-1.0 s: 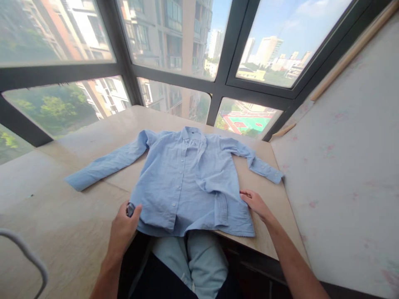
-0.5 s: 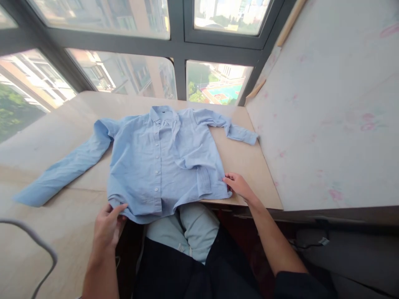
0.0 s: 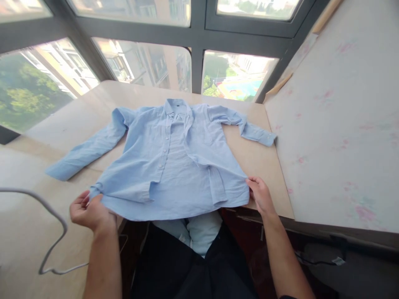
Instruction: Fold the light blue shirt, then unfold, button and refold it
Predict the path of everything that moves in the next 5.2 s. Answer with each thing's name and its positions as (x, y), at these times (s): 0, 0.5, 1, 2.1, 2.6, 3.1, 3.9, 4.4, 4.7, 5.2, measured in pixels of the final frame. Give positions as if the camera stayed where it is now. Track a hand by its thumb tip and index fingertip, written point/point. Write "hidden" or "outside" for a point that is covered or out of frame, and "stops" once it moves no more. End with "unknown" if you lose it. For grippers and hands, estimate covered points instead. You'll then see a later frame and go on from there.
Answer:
left hand: (102, 194)/(87, 195) (95, 196)/(96, 193) (110, 201)/(92, 190) (113, 200)/(112, 203) (120, 195)/(114, 203) (140, 193)/(136, 188) (128, 195)/(134, 184) (168, 199)/(168, 196) (158, 210)/(159, 210) (169, 175)/(171, 181)
right hand: (245, 180)/(246, 180) (227, 181)/(226, 176) (217, 182)/(216, 178) (219, 181)/(218, 177) (218, 182)/(218, 176) (218, 182)/(219, 176) (218, 181)/(218, 176) (216, 180)/(218, 175) (216, 179)/(218, 176) (216, 178)/(218, 180)

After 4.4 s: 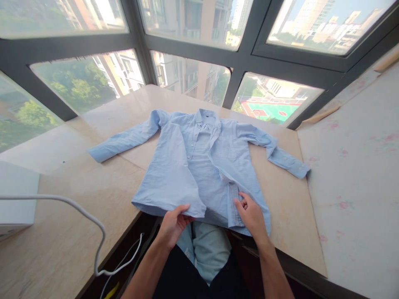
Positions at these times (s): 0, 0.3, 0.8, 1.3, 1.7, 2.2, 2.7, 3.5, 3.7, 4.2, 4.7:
left hand: (187, 205)/(187, 201) (174, 213)/(175, 213) (193, 181)/(193, 187) (189, 165)/(187, 164) (200, 160)/(200, 164) (195, 185)/(196, 179) (192, 194)/(193, 190) (166, 182)/(163, 176) (145, 184)/(139, 179) (130, 191)/(132, 189) (143, 181)/(138, 177)
right hand: (236, 199)/(237, 194) (236, 197)/(238, 194) (236, 197)/(237, 199) (235, 198)/(236, 205) (211, 197)/(211, 203) (217, 192)/(214, 191) (208, 169)/(210, 164) (210, 157)/(213, 159) (211, 148)/(213, 150) (209, 158)/(210, 158) (209, 157)/(210, 157)

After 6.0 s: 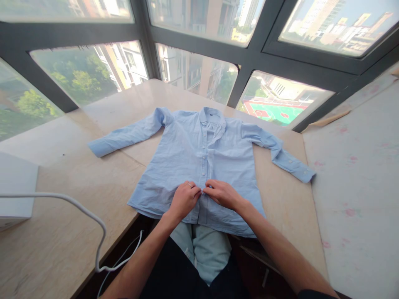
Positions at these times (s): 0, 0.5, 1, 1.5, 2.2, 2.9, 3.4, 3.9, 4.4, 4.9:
right hand: (207, 192)/(205, 193) (203, 193)/(204, 194) (206, 193)/(202, 193) (206, 193)/(204, 195) (221, 197)/(220, 187) (255, 217)/(256, 210) (268, 223)/(261, 220) (270, 218)/(265, 216) (208, 192)/(196, 189) (206, 193)/(206, 197)

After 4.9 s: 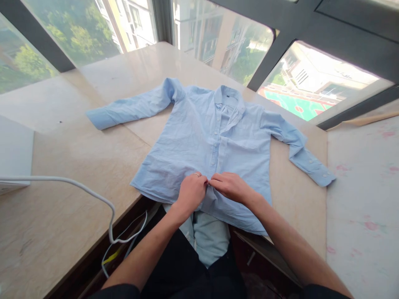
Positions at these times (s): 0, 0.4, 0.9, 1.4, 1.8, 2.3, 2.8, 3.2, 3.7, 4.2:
right hand: (214, 183)/(213, 187) (214, 186)/(210, 187) (216, 187)/(210, 185) (216, 187)/(211, 187) (215, 188)/(211, 187) (214, 186)/(209, 185) (213, 184)/(207, 179) (212, 184)/(206, 177) stops

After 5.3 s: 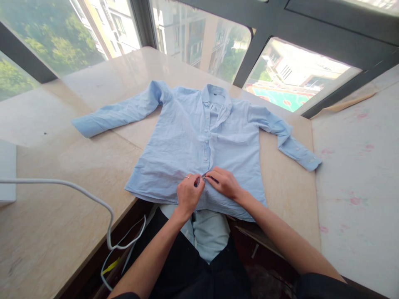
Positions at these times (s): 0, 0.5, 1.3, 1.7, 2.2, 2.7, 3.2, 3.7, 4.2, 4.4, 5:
left hand: (200, 178)/(201, 178) (200, 177)/(202, 178) (200, 178)/(203, 181) (200, 180)/(199, 186) (201, 202)/(192, 213) (148, 182)/(143, 177) (139, 178)/(141, 179) (134, 193)/(129, 188) (128, 195)/(120, 176) (130, 193)/(124, 175) (198, 167)/(200, 157)
right hand: (207, 178)/(205, 179) (204, 178)/(204, 180) (203, 180)/(205, 183) (202, 179)/(204, 182) (232, 179)/(229, 174) (242, 183)/(242, 173) stops

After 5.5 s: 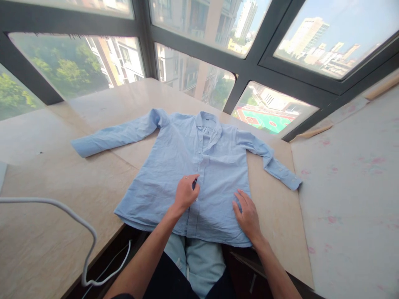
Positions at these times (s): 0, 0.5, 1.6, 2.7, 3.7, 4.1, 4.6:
left hand: (196, 185)/(201, 176) (194, 189)/(203, 179) (194, 186)/(196, 176) (198, 182)/(198, 183) (199, 178)/(200, 181) (197, 177)/(199, 182) (199, 185)/(200, 181)
right hand: (234, 203)/(234, 194) (223, 183)/(218, 176) (203, 181)/(204, 184) (205, 182)/(203, 183) (203, 181)/(199, 182) stops

